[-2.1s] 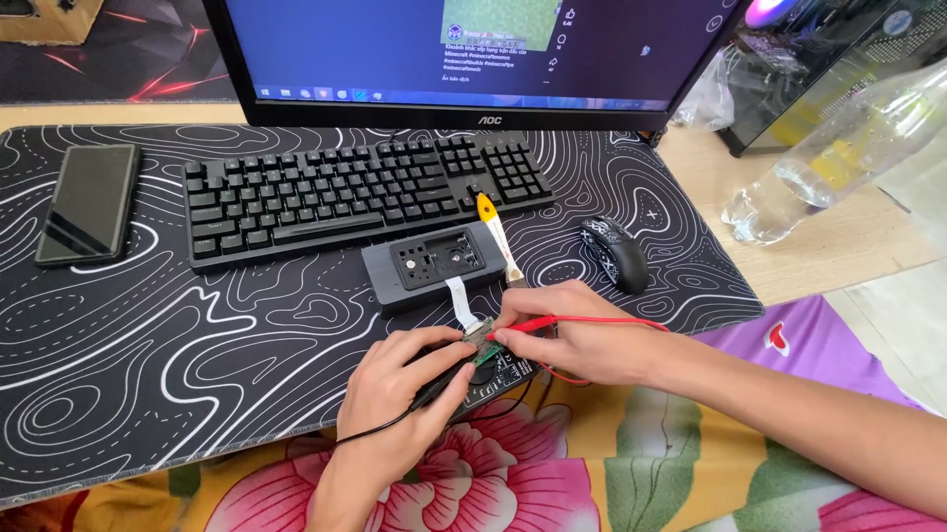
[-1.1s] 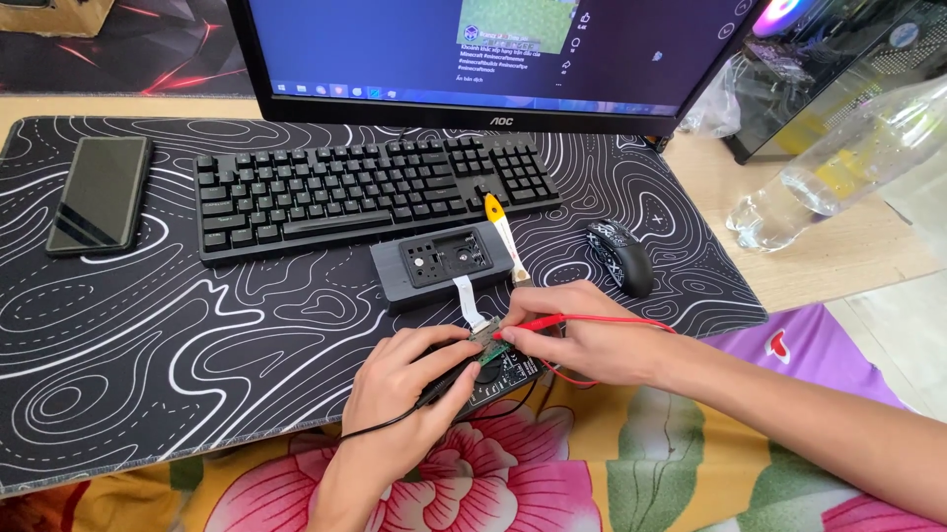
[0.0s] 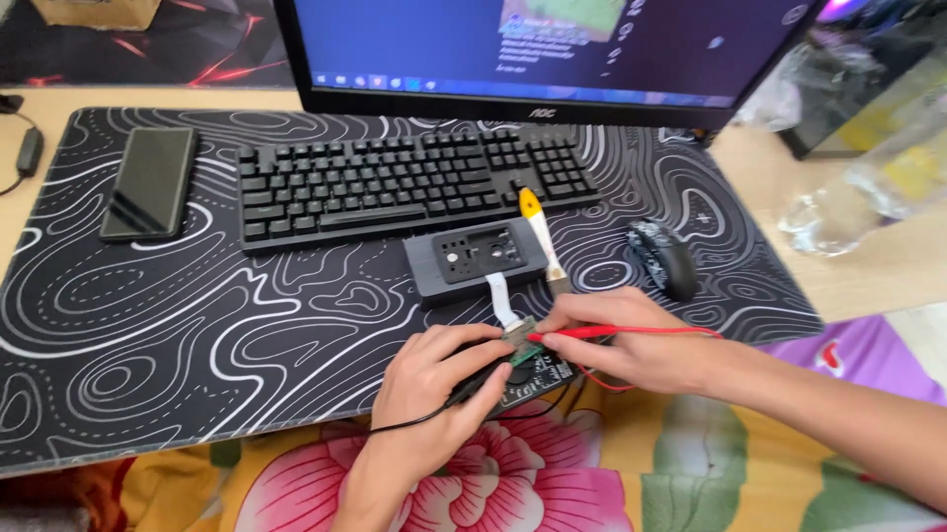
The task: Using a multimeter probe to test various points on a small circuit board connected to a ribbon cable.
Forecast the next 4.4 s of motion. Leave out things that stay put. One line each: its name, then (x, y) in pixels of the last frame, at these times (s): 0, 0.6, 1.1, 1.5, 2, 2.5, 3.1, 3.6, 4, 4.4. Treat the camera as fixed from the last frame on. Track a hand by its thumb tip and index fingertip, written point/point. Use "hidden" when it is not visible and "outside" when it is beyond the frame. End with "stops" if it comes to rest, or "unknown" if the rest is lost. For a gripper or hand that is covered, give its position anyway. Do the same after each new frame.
red multimeter probe: (577, 332) (606, 333) (587, 310) (580, 305) (582, 314) stops
black multimeter probe: (471, 386) (481, 387) (480, 386) (478, 381) (480, 381) (481, 380) (482, 378) (481, 376) (480, 374) (486, 370)
left hand: (506, 366)/(512, 350) (519, 367)/(526, 346) (516, 368)/(522, 350) (514, 365)/(520, 351) (512, 366)/(522, 346) (512, 365)/(519, 348) (514, 365)/(521, 347) (515, 360)/(520, 350) (516, 359)/(522, 349) (521, 354)/(527, 345)
right hand: (547, 343)/(548, 345) (572, 343)/(563, 339) (558, 321)/(557, 333) (551, 316)/(544, 326) (550, 325)/(541, 330) (552, 326)/(544, 331) (549, 330)/(543, 337) (557, 333)/(549, 338) stops

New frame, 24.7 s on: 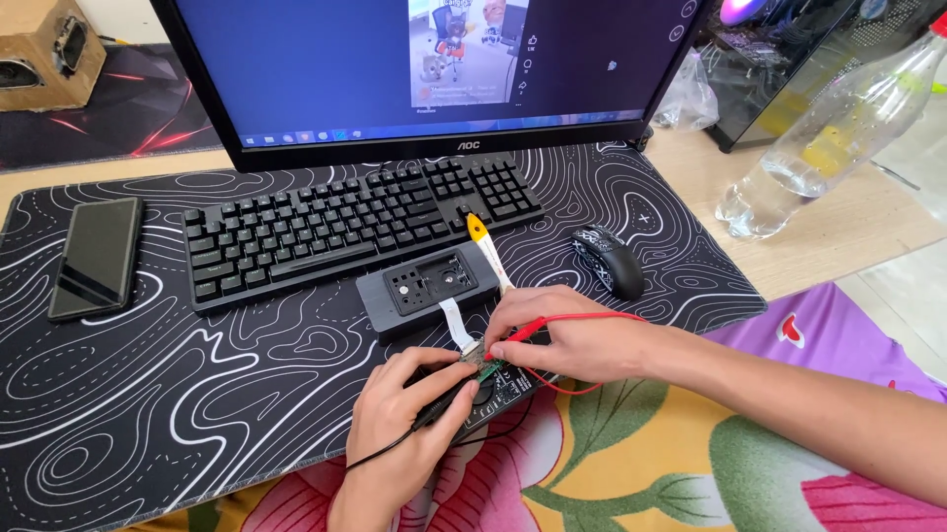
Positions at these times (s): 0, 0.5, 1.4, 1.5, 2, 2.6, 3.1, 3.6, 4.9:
red multimeter probe: (519, 335) (519, 335) (523, 331) (523, 331) (521, 331) (522, 331) (522, 330) (523, 330) (617, 245)
right hand: (492, 352)/(489, 359) (492, 351)/(489, 358) (494, 344)/(493, 351) (495, 345)/(494, 350) (495, 345)/(493, 351) (497, 347)/(493, 349) (497, 345)/(493, 350) (495, 345)/(491, 350) (592, 264)/(585, 223)

